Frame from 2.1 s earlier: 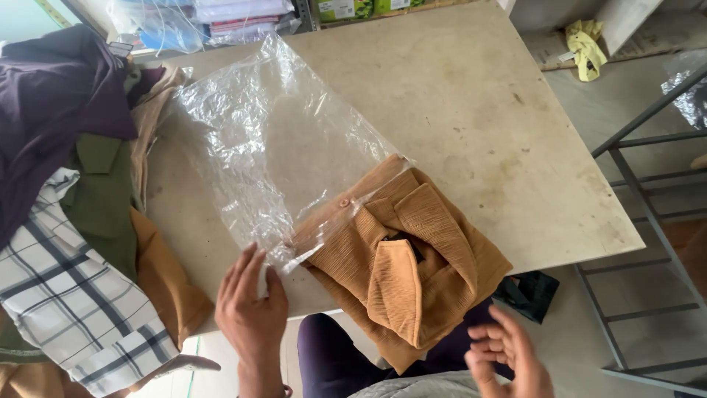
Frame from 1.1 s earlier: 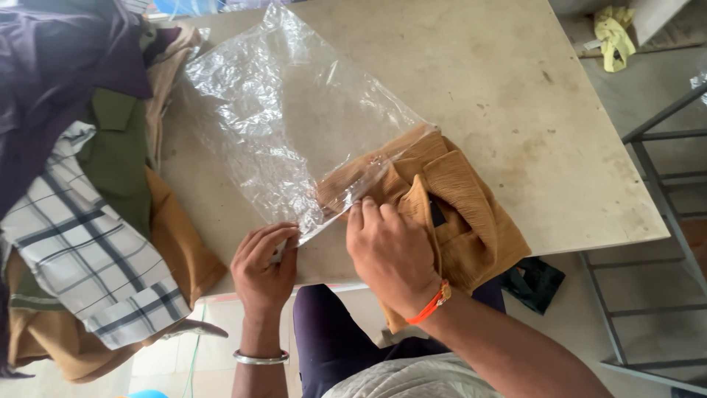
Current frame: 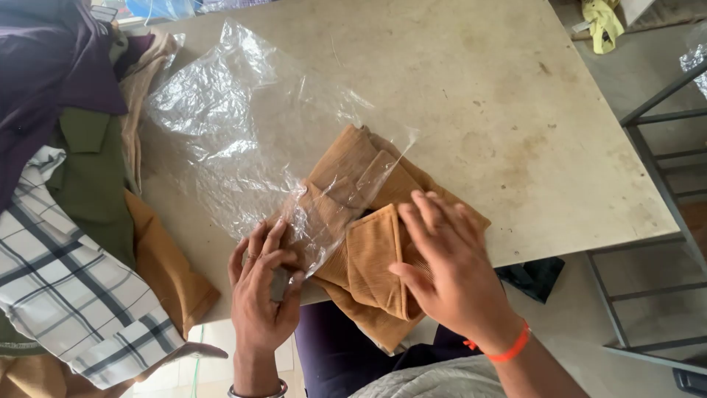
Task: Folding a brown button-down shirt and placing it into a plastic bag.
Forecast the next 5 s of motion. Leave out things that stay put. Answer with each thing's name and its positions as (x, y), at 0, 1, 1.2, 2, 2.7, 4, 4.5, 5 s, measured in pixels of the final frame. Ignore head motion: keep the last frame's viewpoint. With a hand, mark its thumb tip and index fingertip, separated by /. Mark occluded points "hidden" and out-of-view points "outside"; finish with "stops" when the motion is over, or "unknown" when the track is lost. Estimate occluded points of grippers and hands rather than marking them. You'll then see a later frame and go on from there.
brown button-down shirt: (376, 230) (301, 178) (304, 171) (305, 173) (378, 204) (379, 218) (395, 236) (434, 223)
clear plastic bag: (276, 149) (269, 169) (269, 163) (274, 166) (321, 196) (331, 209) (348, 242) (394, 254)
left hand: (296, 271)/(290, 259) (326, 298)/(338, 252) (342, 294)/(352, 249) (383, 267)/(375, 228) (464, 320)/(456, 267) (238, 245)/(182, 227) (235, 333)/(208, 318) (322, 324)/(287, 265)
right hand: (390, 271)/(404, 210) (337, 203)/(352, 153) (340, 186)/(357, 135) (360, 169)/(369, 143) (496, 206)/(490, 177) (454, 219)/(457, 202) (477, 186)/(473, 181) (523, 280)/(551, 241)

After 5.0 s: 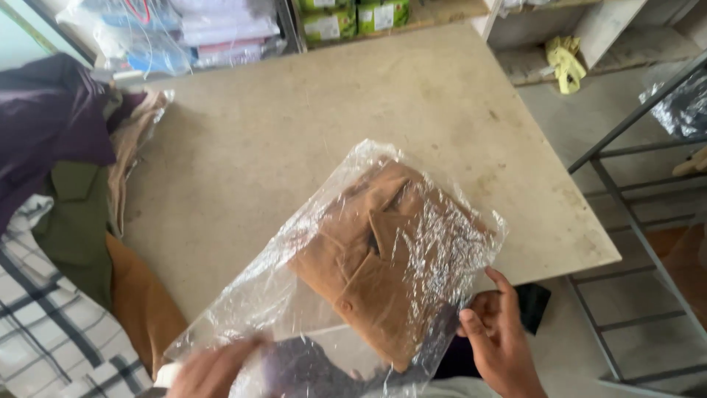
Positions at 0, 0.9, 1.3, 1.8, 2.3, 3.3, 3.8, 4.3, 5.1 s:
brown button-down shirt: (392, 256) (392, 281) (399, 315) (382, 248) (365, 306) (350, 212) (356, 225) stops
clear plastic bag: (353, 287) (391, 301) (387, 328) (382, 306) (349, 230) (341, 202) (348, 215) (339, 204) (350, 205)
left hand: (281, 356)/(247, 302) (320, 336)/(278, 284) (320, 366)/(307, 330) (287, 348)/(271, 303) (167, 311)/(183, 281) (354, 242)/(333, 200) (266, 173)/(238, 161) (255, 172)/(240, 148) (264, 179)/(251, 157)
right hand: (470, 308)/(494, 271) (467, 318)/(516, 262) (453, 318)/(461, 279) (471, 316)/(475, 282) (499, 240)/(523, 202) (367, 247)/(364, 209) (402, 135)/(422, 109) (413, 140)/(405, 124) (413, 130)/(409, 129)

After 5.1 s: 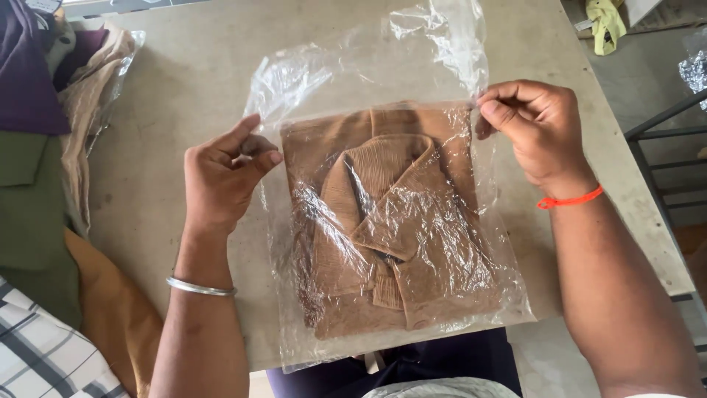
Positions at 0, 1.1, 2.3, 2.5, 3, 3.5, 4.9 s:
brown button-down shirt: (387, 219) (395, 236) (393, 219) (393, 219) (393, 219) (396, 235) (503, 192)
clear plastic bag: (387, 193) (398, 241) (393, 230) (393, 230) (393, 230) (396, 243) (506, 197)
left hand: (275, 150)/(257, 116) (270, 146)/(269, 141) (238, 119)/(214, 103) (230, 118)/(215, 106) (266, 239)/(234, 208) (317, 311)/(284, 272) (393, 256)/(389, 217)
right hand: (489, 102)/(482, 99) (464, 147)/(471, 128) (513, 74)/(533, 54) (531, 66)/(548, 46) (673, 206)/(671, 190) (536, 334)/(562, 280) (525, 272)/(538, 225)

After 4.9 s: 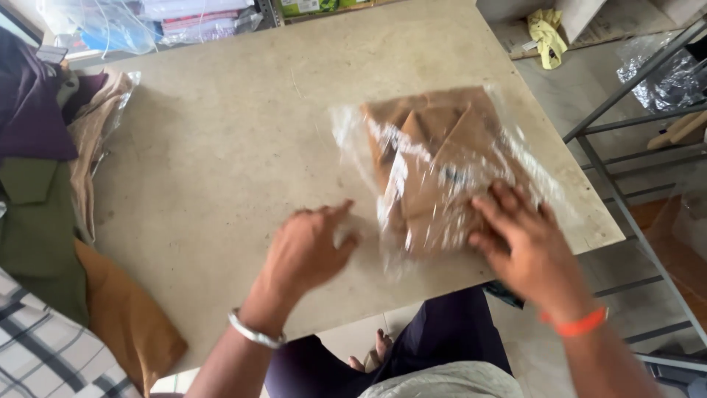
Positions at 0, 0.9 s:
brown button-down shirt: (442, 171) (433, 56)
clear plastic bag: (447, 177) (437, 58)
left hand: (358, 237)/(353, 206) (281, 183)/(282, 177)
right hand: (472, 237)/(476, 196) (518, 79)/(511, 45)

